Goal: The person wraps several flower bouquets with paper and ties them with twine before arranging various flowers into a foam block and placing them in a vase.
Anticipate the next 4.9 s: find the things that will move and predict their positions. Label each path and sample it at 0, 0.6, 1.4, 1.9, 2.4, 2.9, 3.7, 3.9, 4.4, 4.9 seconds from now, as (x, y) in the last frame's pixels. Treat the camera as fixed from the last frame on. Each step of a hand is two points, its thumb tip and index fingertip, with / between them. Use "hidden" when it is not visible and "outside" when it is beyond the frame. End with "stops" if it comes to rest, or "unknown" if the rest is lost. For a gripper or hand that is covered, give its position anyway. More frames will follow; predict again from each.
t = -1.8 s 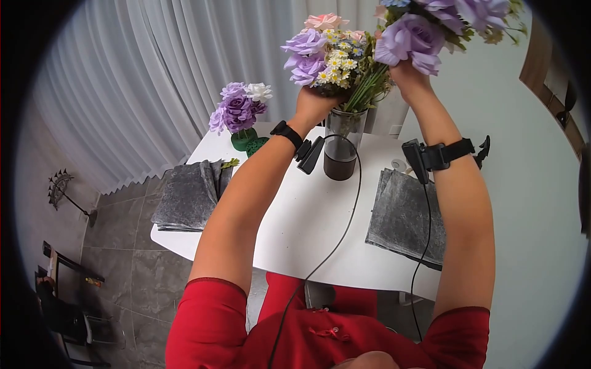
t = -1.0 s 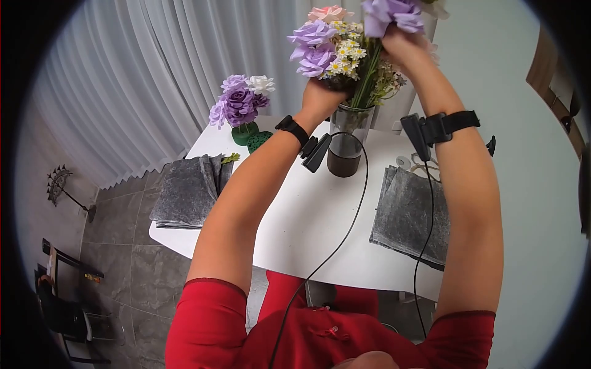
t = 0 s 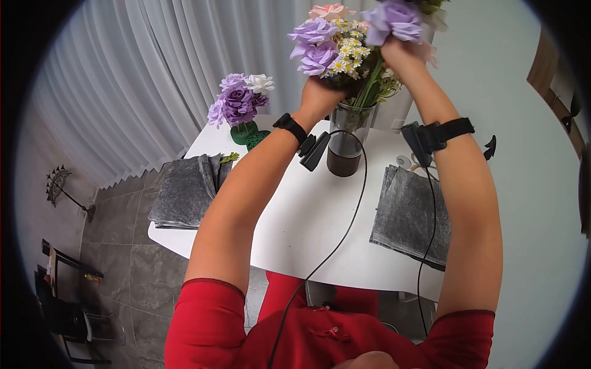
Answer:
bunch of lavender roses and daisies: (399, 26) (365, 40) (367, 50) (355, 42) (386, 45) (392, 43) (375, 48) (376, 47) (383, 50) (409, 53)
bouquet of pink and lavender roses with daisies: (331, 46) (317, 47) (308, 45) (306, 47) (314, 44) (316, 46) (314, 45) (314, 45) (314, 45) (334, 47)
left hand: (353, 88)/(340, 67) (349, 89)/(340, 71) (348, 80)/(340, 71) (346, 88)/(337, 70) (342, 75)/(335, 68) (346, 76)/(335, 68) (349, 132)/(320, 90) (355, 152)/(329, 108) (357, 151)/(331, 113) (359, 151)/(326, 119)
right hand: (385, 30)/(389, 33) (360, 55)/(360, 56) (357, 106)/(365, 83) (351, 66)/(386, 39) (377, 60)/(396, 51) (385, 54)/(400, 49) (367, 66)/(381, 56) (371, 68)/(377, 58) (379, 77)/(384, 63) (426, 57)/(423, 50)

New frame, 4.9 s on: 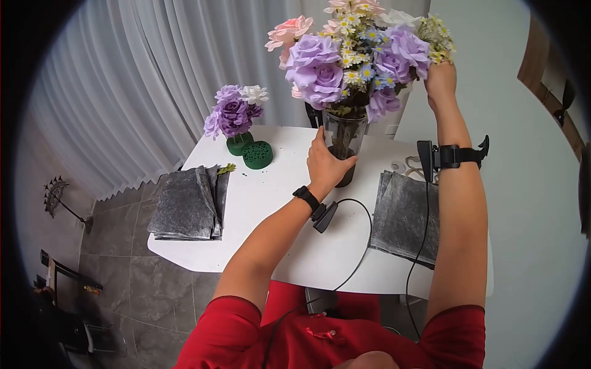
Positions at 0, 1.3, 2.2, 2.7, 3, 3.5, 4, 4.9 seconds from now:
bouquet of pink and lavender roses with daisies: (325, 57) (337, 58) (341, 61) (344, 63) (344, 62) (339, 60) (331, 63) (329, 66)
tall glass vase: (344, 147) (341, 148) (339, 151) (337, 153) (332, 156) stops
left hand: (353, 159)/(319, 128) (351, 159)/(317, 129) (283, 94)/(266, 82) (331, 139)/(314, 130) (346, 175)/(310, 140) (343, 185)/(312, 158) stops
right hand: (415, 63)/(412, 55) (369, 28)/(361, 18) (415, 100)/(423, 90) (350, 145)/(356, 129) (367, 137)/(368, 132) (392, 50)/(393, 42) (378, 44)/(372, 40) (362, 51)/(346, 28)

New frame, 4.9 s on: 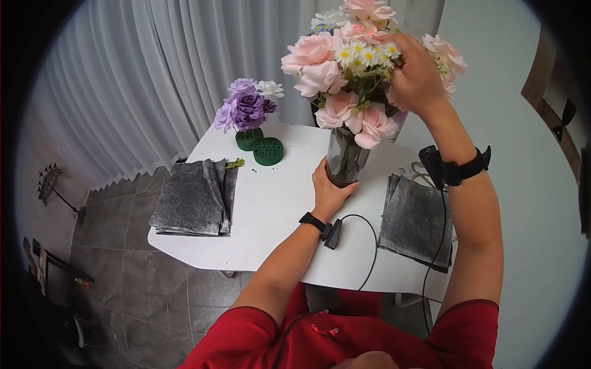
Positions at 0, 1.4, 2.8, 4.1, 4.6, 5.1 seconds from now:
bouquet of pink and lavender roses with daisies: (365, 70) (370, 67) (388, 71) (379, 73) (361, 77) (362, 82)
left hand: (355, 185)/(327, 158) (356, 184)/(327, 158) (371, 45)/(361, 38) (362, 81)/(365, 63) (351, 33)/(340, 27) (323, 152)/(286, 112)
right hand: (397, 61)/(387, 38) (380, 137)/(374, 120) (376, 131)/(380, 121) (404, 124)/(408, 105) (403, 85)/(396, 70) (407, 158)/(420, 137)

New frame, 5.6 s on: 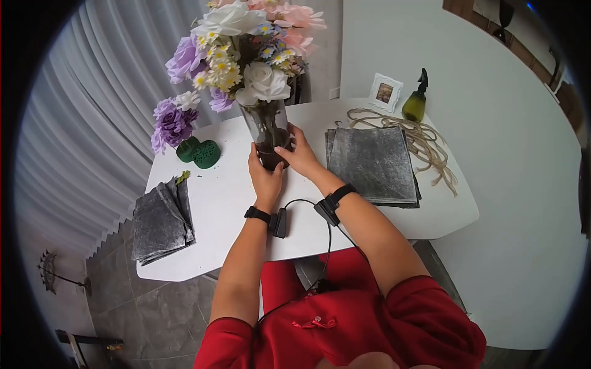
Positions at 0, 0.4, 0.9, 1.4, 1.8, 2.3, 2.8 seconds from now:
stack of gray wrapping paper: (372, 166) (372, 166) (365, 168) (353, 176) (352, 176) (369, 170) (372, 167)
left hand: (282, 165)/(253, 145) (306, 191)/(296, 168) (337, 212)/(335, 194) (327, 205)/(326, 189) (332, 209)/(328, 187) (356, 202)/(353, 179) (361, 207)/(361, 181)
right hand: (277, 150)/(291, 125) (344, 180)/(346, 164) (396, 197)/(408, 183) (394, 200)/(402, 187) (392, 199)/(400, 183) (409, 186)/(414, 175) (411, 187)/(413, 178)

